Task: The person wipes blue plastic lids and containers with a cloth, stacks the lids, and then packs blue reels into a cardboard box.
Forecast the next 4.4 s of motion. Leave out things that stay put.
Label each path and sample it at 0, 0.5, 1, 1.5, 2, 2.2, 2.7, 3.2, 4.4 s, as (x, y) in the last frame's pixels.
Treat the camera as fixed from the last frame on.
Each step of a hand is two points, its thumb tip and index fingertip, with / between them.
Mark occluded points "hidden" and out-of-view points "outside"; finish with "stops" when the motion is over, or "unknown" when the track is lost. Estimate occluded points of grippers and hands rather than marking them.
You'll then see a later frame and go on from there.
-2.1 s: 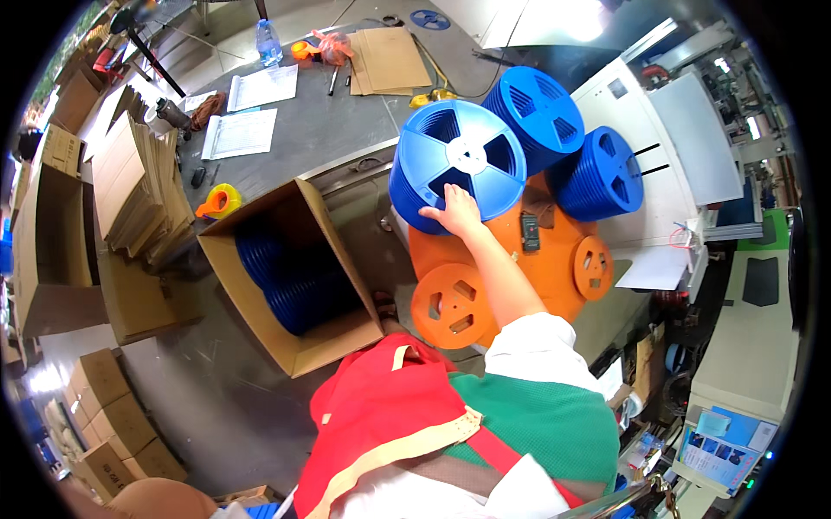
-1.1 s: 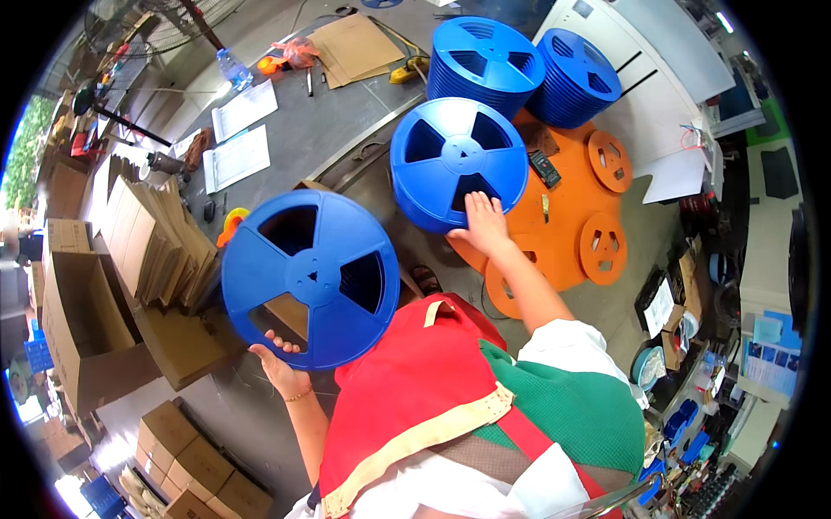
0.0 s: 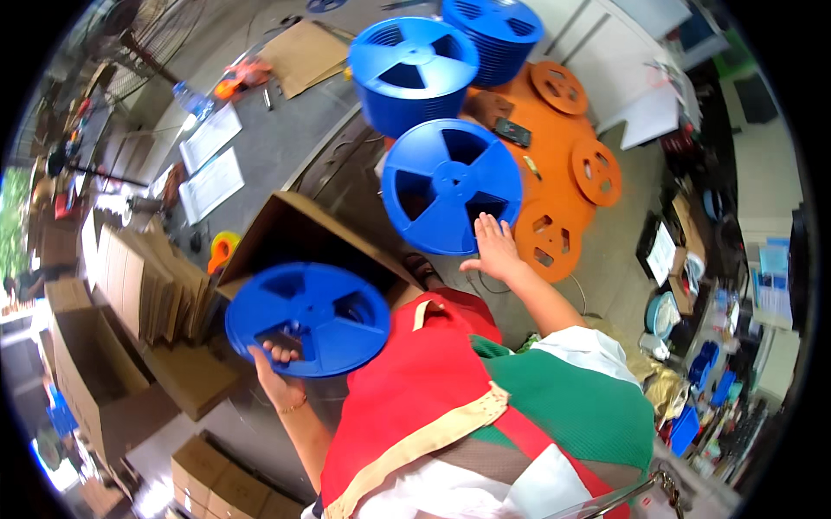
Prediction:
stack of blue plastic reels: (308, 319) (319, 345) (351, 362) (377, 379) (411, 349) (391, 375) (383, 386) (391, 373) (393, 366)
blue plastic reel: (452, 184) (413, 240) (353, 356) hidden hidden hidden hidden hidden hidden
blue plastic reel: hidden (494, 211) (494, 211) (463, 243) (414, 336) (391, 367) hidden hidden hidden
blue plastic reel: hidden hidden hidden (519, 220) (519, 220) (519, 220) (429, 270) (398, 365) hidden
left hand: (249, 347)/(267, 345) (264, 351)/(289, 336) (286, 386)/(304, 378) (331, 409)/(338, 392) (352, 420)/(373, 402) (347, 407)/(352, 393) (338, 402)/(345, 382) (353, 408)/(354, 394) (354, 400)/(361, 382)
right hand: (464, 265)/(481, 220) (501, 278)/(472, 285) (476, 286)/(489, 258) (513, 292)/(508, 273) (478, 263)/(469, 279) (497, 268)/(503, 233) (513, 247)/(497, 267) (487, 268)/(497, 233) (499, 267)/(501, 238)

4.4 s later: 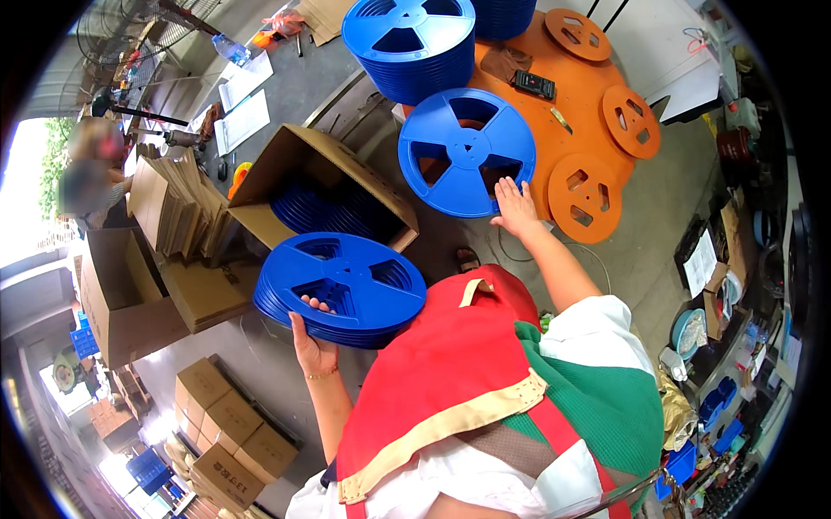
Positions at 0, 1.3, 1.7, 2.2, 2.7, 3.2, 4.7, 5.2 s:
stack of blue plastic reels: (340, 288) (298, 274) (312, 261) (301, 257) (309, 265) (325, 268) (299, 247) (341, 178)
bunch of blue plastic reels: hidden hidden hidden (305, 190) (308, 198) (337, 200) (337, 200) hidden
left hand: (294, 312)/(305, 297) (312, 296)/(312, 283) (321, 267)/(327, 258) (313, 267)/(322, 265) (318, 275)/(327, 273) (320, 271)/(328, 265) (296, 264)/(317, 261) (332, 277)/(332, 274)
right hand: (494, 217)/(499, 185) (333, 283)/(350, 261) (339, 281)/(352, 272) (319, 213)/(326, 213) (316, 202)/(325, 208) (351, 280)/(363, 273) (351, 243)/(357, 235) (336, 197)/(345, 200)

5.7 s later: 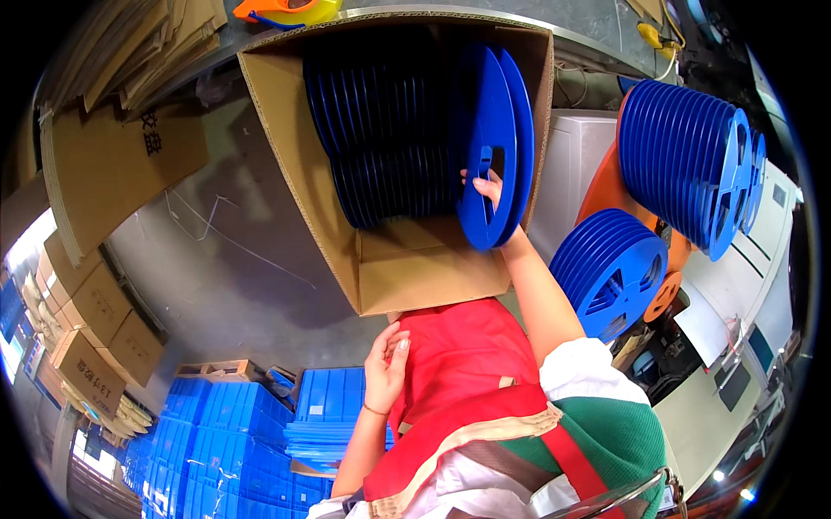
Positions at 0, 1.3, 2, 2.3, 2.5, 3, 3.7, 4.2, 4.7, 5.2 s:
stack of blue plastic reels: hidden (609, 275) (578, 338) (539, 408) (509, 425) (575, 390) (507, 417) (525, 420) (506, 415) (551, 413)
blue plastic reel: hidden hidden (652, 349) (652, 349) (644, 354) (609, 410) (539, 430) hidden hidden hidden
blue plastic reel: hidden hidden hidden hidden hidden (632, 311) (659, 379) (546, 423) hidden hidden
blue plastic reel: hidden hidden hidden hidden hidden hidden (675, 409) (675, 409) (672, 417) (607, 452)
left hand: (404, 343)/(398, 325) (441, 373)/(436, 348) (519, 445)/(532, 401) (493, 458)/(484, 420) (477, 449)/(461, 414) (498, 472)/(517, 439) (469, 448)/(468, 403) (466, 456)/(480, 433) (446, 444)/(459, 410) (501, 455)/(508, 437)
right hand: (479, 181)/(465, 173) (570, 331)/(594, 323) (614, 352)/(592, 353) (564, 323)/(585, 307) (576, 366)/(590, 355) (596, 338)/(577, 349) (638, 380)/(625, 370) (558, 311)/(584, 294) (629, 377)/(615, 367) (563, 312)/(581, 297)

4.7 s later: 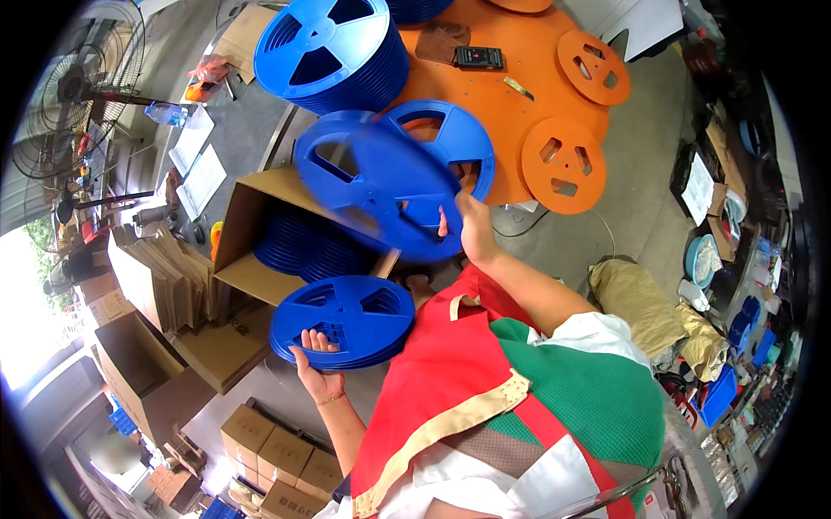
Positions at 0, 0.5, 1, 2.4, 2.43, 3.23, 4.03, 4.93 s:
stack of blue plastic reels: (343, 322) (339, 299) (339, 317) (337, 331) (335, 335) (340, 320) (341, 301) hidden
blue plastic reel: (380, 186) (337, 292) hidden hidden hidden hidden hidden hidden
blue plastic reel: (439, 153) (439, 153) (378, 184) hidden hidden hidden hidden hidden
blue plastic reel: hidden hidden hidden (355, 234) (349, 249) (343, 313) hidden hidden
blue plastic reel: hidden hidden hidden (431, 160) (431, 160) (397, 186) hidden hidden
blue plastic reel: hidden hidden hidden hidden hidden (432, 156) (427, 160) (374, 169)
left hand: (290, 347)/(305, 330) (316, 343)/(318, 329) (295, 347)/(309, 329) (291, 355)/(308, 341) (290, 355)/(308, 341) (298, 363)/(307, 349) (307, 321)/(309, 308) (342, 222)/(346, 210)
right hand: (454, 198)/(444, 208) (446, 216)/(456, 190) (432, 219)/(439, 208) (439, 216)/(431, 226) (433, 222)/(424, 234) (442, 212)/(443, 203) (462, 204)/(460, 190) (465, 161)/(457, 171)

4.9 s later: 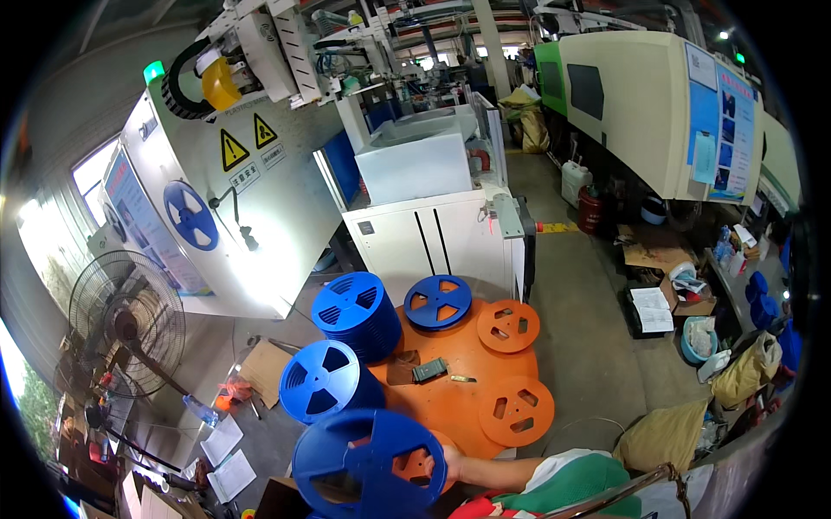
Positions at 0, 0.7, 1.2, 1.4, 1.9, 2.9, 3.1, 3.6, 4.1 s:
blue plastic reel: (370, 465) outside hidden hidden hidden hidden hidden hidden hidden
bunch of blue plastic reels: hidden hidden hidden hidden hidden hidden hidden outside (326, 509)
left hand: (353, 497)/(356, 491) outside outside outside outside outside outside outside outside
right hand: (428, 445)/(423, 452) outside outside outside outside/(352, 512) outside outside outside outside

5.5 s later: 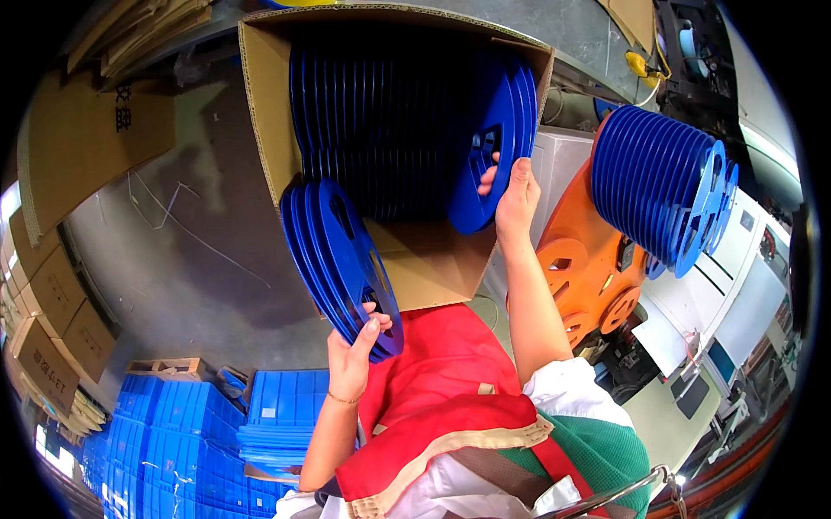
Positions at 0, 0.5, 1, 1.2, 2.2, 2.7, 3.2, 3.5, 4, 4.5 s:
stack of blue plastic reels: (340, 269) (343, 267) (345, 265) (348, 266) (352, 289) (361, 299) (546, 330) (585, 306) (571, 287) (571, 287)
bunch of blue plastic reels: (493, 140) (509, 140) (468, 120) hidden hidden hidden hidden hidden hidden hidden
right hand: (526, 158)/(496, 158) (541, 159)/(517, 155) (487, 189)/(486, 174) (414, 295)/(408, 275) (514, 239)/(508, 233) (438, 291)/(439, 268) (543, 431)/(546, 417) (532, 344)/(549, 340) (471, 226)/(475, 212) (462, 128)/(464, 123)

